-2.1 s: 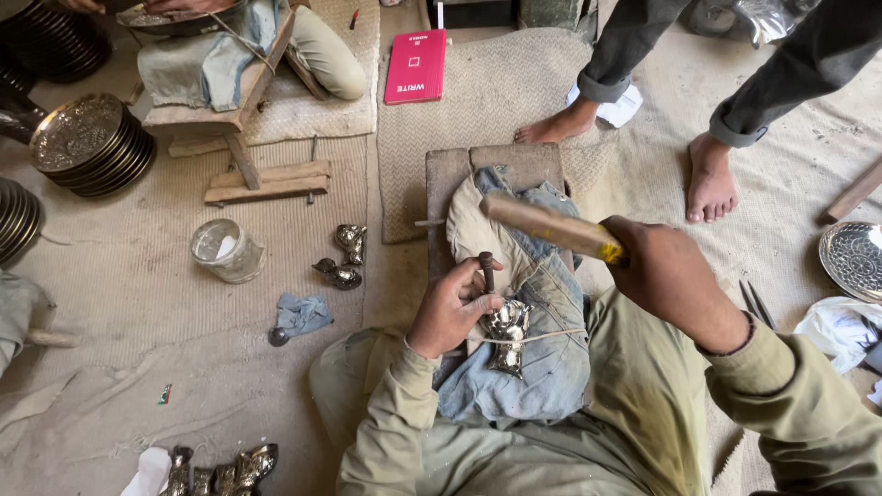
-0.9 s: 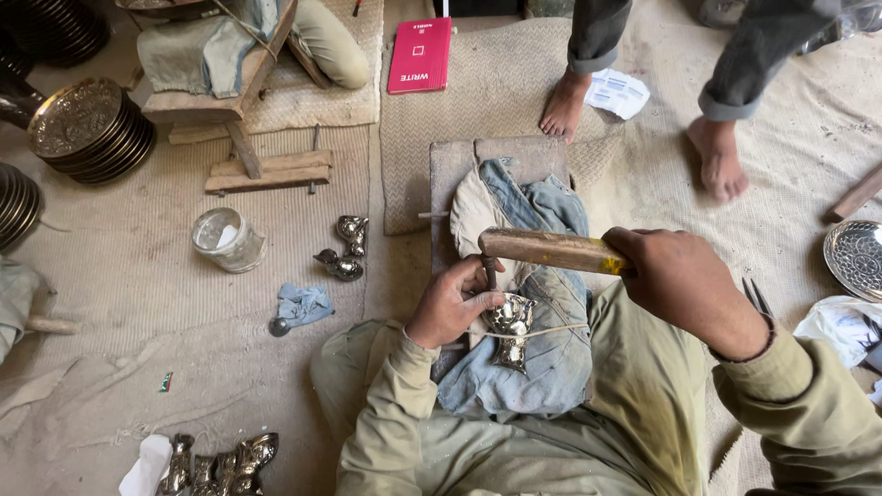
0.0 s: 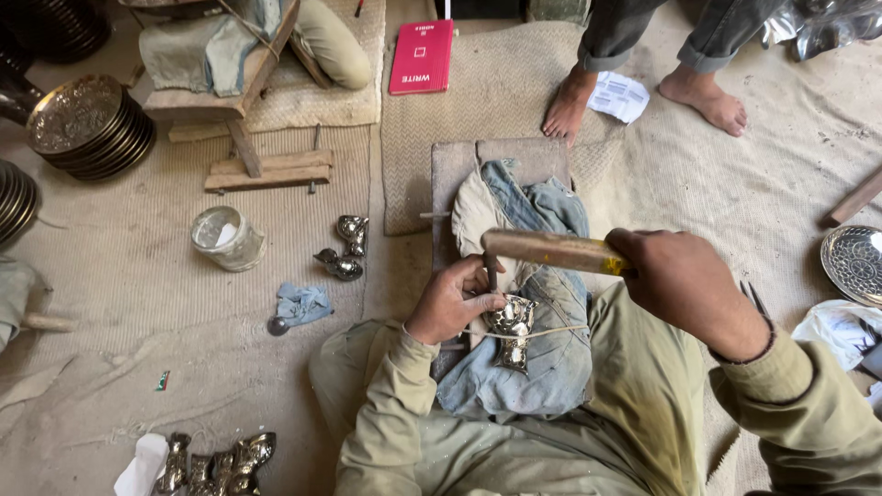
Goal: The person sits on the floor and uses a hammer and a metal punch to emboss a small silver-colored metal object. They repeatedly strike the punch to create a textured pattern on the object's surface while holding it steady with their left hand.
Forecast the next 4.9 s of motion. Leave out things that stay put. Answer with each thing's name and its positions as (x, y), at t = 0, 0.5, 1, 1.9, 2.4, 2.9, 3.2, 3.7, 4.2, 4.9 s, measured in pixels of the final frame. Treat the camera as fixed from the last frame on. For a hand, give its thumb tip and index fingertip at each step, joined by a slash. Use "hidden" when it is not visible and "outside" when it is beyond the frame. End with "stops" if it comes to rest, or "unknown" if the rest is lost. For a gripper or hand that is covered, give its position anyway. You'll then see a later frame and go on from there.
wooden stick mallet with yellow paint: (562, 252) (565, 240) (563, 249) (553, 223) (542, 242) (544, 223) (544, 241) (542, 231) (542, 239) (543, 248)
right hand: (627, 266)/(611, 253) (630, 257)/(614, 239) (628, 263)/(614, 251) (591, 254)/(588, 233) (601, 253)/(585, 242) (602, 239)/(591, 224) (605, 247)/(590, 239) (600, 246)/(590, 232) (602, 245)/(586, 230) (606, 248)/(592, 243)

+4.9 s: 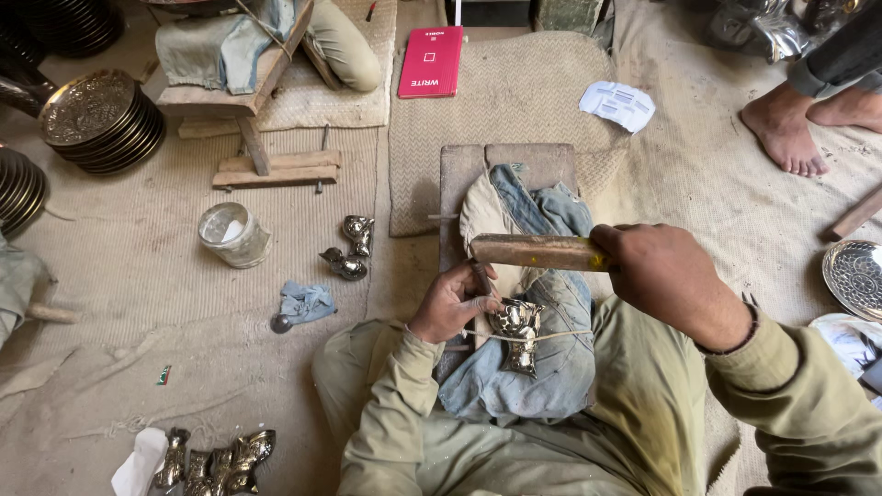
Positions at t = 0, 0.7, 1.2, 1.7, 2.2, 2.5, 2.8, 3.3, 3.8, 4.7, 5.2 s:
wooden stick mallet with yellow paint: (549, 252) (547, 234) (543, 251) (548, 258) (566, 273) (577, 260) (603, 222) (576, 247) (582, 232) (585, 227) (574, 221)
dark metal punch: (484, 280) (481, 288) (478, 285) (479, 286) (486, 282) (508, 265) (526, 260) (528, 266) (526, 265) (520, 263) (519, 259)
left hand: (495, 304)/(494, 281) (493, 306)/(491, 283) (493, 309)/(487, 286) (492, 305)/(485, 283) (496, 303)/(493, 284) (520, 288)/(513, 264) (530, 292)/(532, 248) (533, 293)/(532, 253) (530, 294)/(532, 256) (529, 291)/(532, 255) (529, 290)/(524, 254)
right hand: (611, 254)/(598, 248) (606, 248)/(594, 233) (597, 253)/(585, 251) (604, 274)/(590, 245) (611, 291)/(611, 271) (619, 285)/(611, 261) (609, 264)/(617, 246) (608, 273)/(608, 257) (607, 265)/(608, 249) (602, 268)/(608, 250) (598, 255)/(598, 236)

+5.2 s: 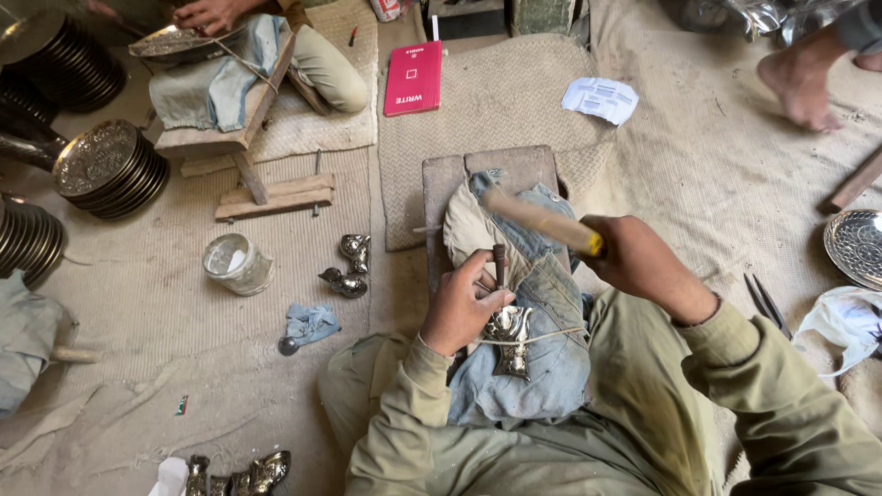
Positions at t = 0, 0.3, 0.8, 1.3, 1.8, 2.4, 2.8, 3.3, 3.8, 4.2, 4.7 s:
wooden stick mallet with yellow paint: (551, 225) (545, 236) (554, 217) (547, 245) (554, 221) (552, 231) (554, 232) (553, 243) (549, 223) (549, 235) (552, 226)
right hand: (578, 256)/(576, 237) (582, 253)/(580, 240) (575, 254)/(575, 240) (585, 259)/(576, 242) (583, 257)/(585, 240) (584, 257)/(586, 243) (585, 257)/(586, 243) (605, 256)/(597, 250) (588, 254)/(582, 243) (590, 256)/(586, 249) (585, 255)/(582, 237)

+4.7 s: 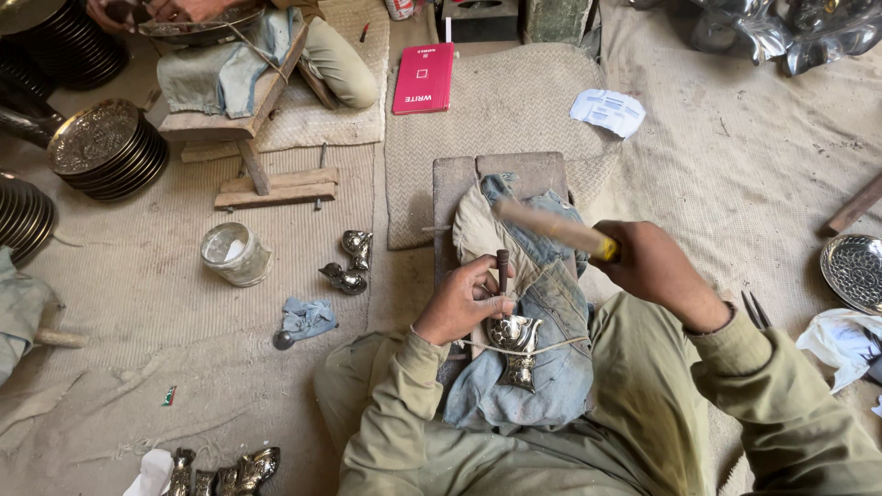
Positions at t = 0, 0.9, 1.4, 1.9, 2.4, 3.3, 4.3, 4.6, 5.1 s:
wooden stick mallet with yellow paint: (562, 230) (558, 250) (559, 246) (569, 225) (561, 249) (561, 250) (553, 251) (560, 234) (558, 232)
right hand: (593, 261)/(591, 243) (603, 271)/(599, 259) (605, 259)/(599, 247) (599, 258)/(602, 239) (604, 263)/(597, 248) (607, 267)/(597, 254) (600, 265)/(590, 252) (603, 251)/(596, 234) (604, 251)/(595, 241)

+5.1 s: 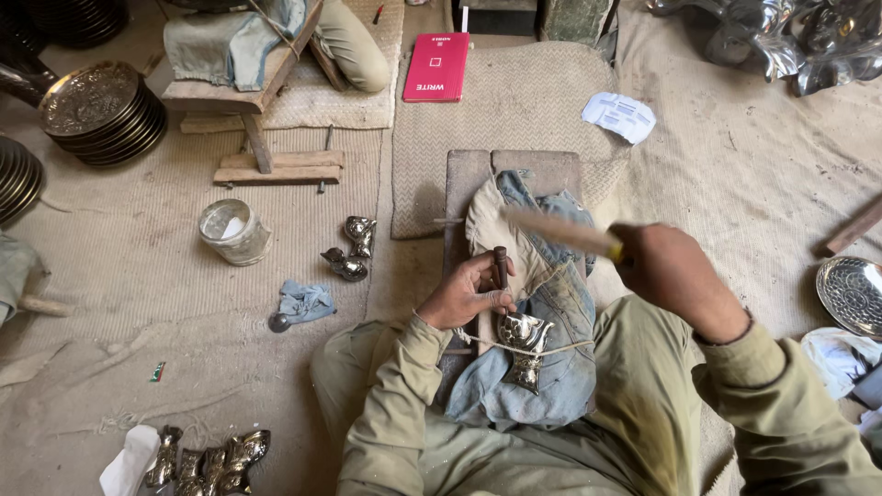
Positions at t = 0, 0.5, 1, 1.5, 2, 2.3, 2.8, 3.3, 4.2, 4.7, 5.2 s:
wooden stick mallet with yellow paint: (569, 233) (572, 304) (550, 314) (552, 298) (562, 242) (557, 201) (555, 222) (549, 210) (551, 220) (551, 225) (533, 185)
dark metal punch: (502, 270) (488, 284) (484, 288) (478, 276) (493, 263) (494, 259) (497, 261) (493, 264) (492, 261) (492, 267) (479, 266)
small embossed silver figurine: (525, 349) (525, 349) (518, 329) stops
left hand: (510, 298)/(512, 276) (500, 304)/(497, 283) (498, 313)/(495, 289) (490, 293)/(484, 273) (507, 281)/(503, 257) (507, 282)/(505, 257) (508, 283)/(506, 263) (508, 284)/(504, 264) (502, 282)/(503, 263) (501, 289)/(500, 269) (497, 285)/(488, 262)
right hand: (614, 254)/(605, 244) (568, 336)/(575, 319) (533, 347)/(548, 332) (540, 334)/(559, 320) (594, 280)/(589, 229) (597, 235)/(574, 182) (607, 232)/(561, 199) (602, 226)/(566, 205) (598, 224)/(558, 197) (604, 230)/(554, 199) (577, 208)/(545, 168)

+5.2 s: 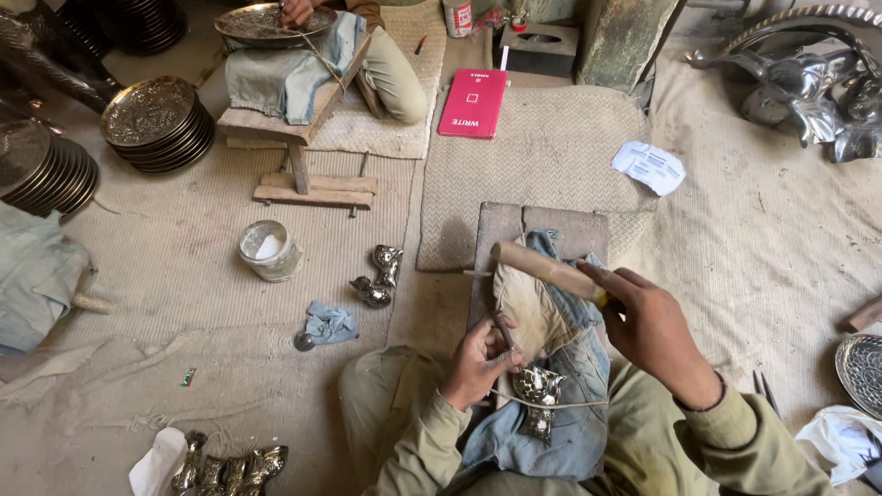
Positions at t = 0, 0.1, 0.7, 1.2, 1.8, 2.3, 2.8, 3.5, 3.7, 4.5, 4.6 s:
wooden stick mallet with yellow paint: (566, 278) (570, 305) (557, 271) (560, 287) (557, 284) (575, 310) (627, 354) (633, 344) (642, 332) (626, 332) (631, 330)
dark metal punch: (504, 333) (507, 339) (505, 337) (504, 336) (501, 339) (497, 338) (488, 323) (556, 334) stops
left hand: (520, 356)/(513, 329) (520, 357)/(514, 331) (517, 358)/(513, 332) (517, 360)/(512, 334) (516, 359)/(508, 334) (512, 359)/(505, 336) (504, 338)/(493, 317) (562, 358)/(556, 324) stops
right hand: (606, 305)/(579, 265) (611, 309)/(569, 279) (598, 292)/(563, 261) (600, 301)/(558, 278) (606, 308)/(559, 277) (615, 321)/(570, 287) (616, 389)/(623, 359) (635, 400)/(650, 363) (655, 379)/(666, 342) (651, 373)/(657, 345) (656, 367)/(664, 340)

